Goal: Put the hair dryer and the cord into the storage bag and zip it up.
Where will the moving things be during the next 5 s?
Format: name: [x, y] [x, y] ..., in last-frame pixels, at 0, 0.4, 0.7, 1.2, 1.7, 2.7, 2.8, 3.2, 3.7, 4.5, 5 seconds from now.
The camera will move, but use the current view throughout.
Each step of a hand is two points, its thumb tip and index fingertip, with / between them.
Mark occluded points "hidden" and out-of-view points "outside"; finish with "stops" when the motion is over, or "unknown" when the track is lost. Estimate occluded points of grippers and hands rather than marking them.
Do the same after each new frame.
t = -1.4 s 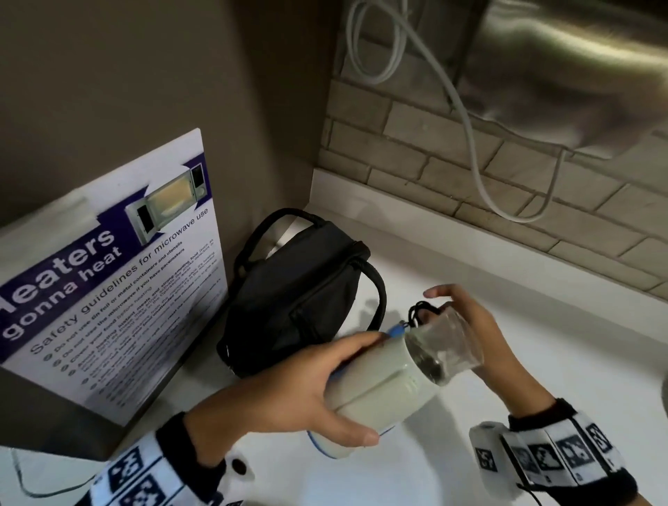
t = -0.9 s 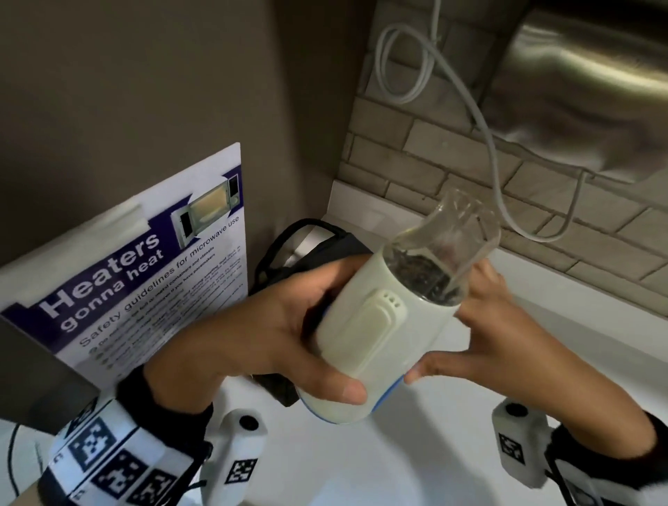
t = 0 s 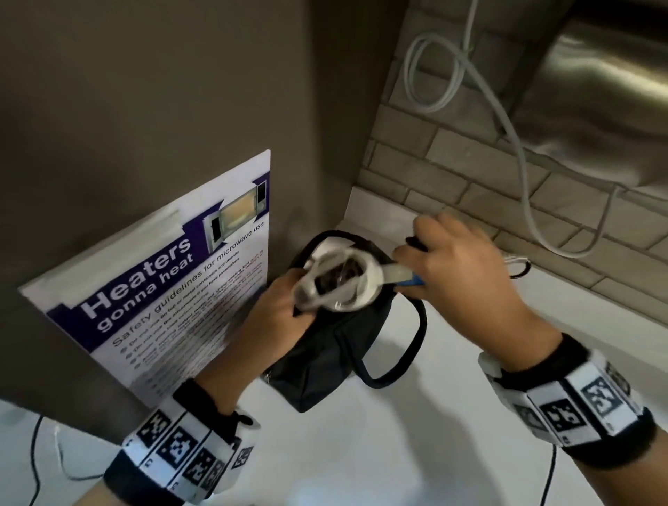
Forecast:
white and blue steamer-style hair dryer with cord: [350, 282] [312, 366] [304, 368] [312, 356] [313, 353] [314, 349] [314, 349] [314, 349] hidden hidden hidden
black zippered storage bag with handles: [332, 339] [341, 364] [331, 356] [335, 353] [328, 357] [333, 358] [332, 358] [336, 360] [329, 327] [335, 327] [335, 330]
left hand: [322, 304]/[317, 281] [317, 291]/[323, 285] [305, 284]/[311, 281] [313, 287]/[321, 281] [305, 289]/[314, 283] [289, 330]/[301, 303] [292, 326]/[298, 303] [293, 317]/[296, 298] [290, 299]/[294, 285] [289, 309]/[278, 306] [283, 336]/[285, 357]
right hand: [405, 290]/[413, 262] [362, 347]/[341, 331] [347, 365]/[319, 345] [334, 357]/[319, 345] [301, 340]/[298, 341] [340, 352]/[359, 367] [340, 348]/[374, 367] [350, 357]/[379, 374] [368, 292]/[368, 300] [393, 284]/[383, 290] [343, 309]/[347, 315]

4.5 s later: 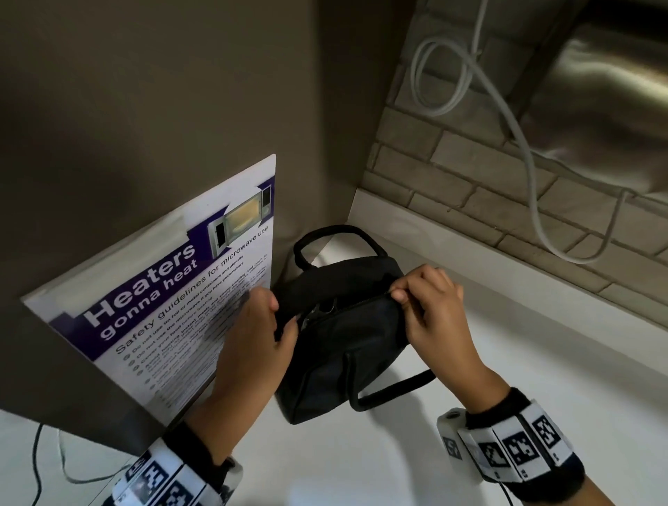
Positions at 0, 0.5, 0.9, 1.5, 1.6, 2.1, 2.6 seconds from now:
black zippered storage bag with handles: [339, 334] [339, 337] [351, 337] [363, 343] [363, 344] [354, 343] [361, 347]
left hand: [293, 315]/[281, 312] [287, 342]/[288, 363] [285, 363]/[289, 376] [324, 358]/[314, 340] [317, 355]/[316, 338] [357, 345]/[352, 315] [346, 335]/[345, 330]
right hand: [399, 291]/[388, 297] [348, 317]/[352, 323] [344, 328]/[343, 332] [321, 335]/[324, 340] [318, 339]/[321, 342] [370, 306]/[371, 309] [397, 296]/[403, 303]

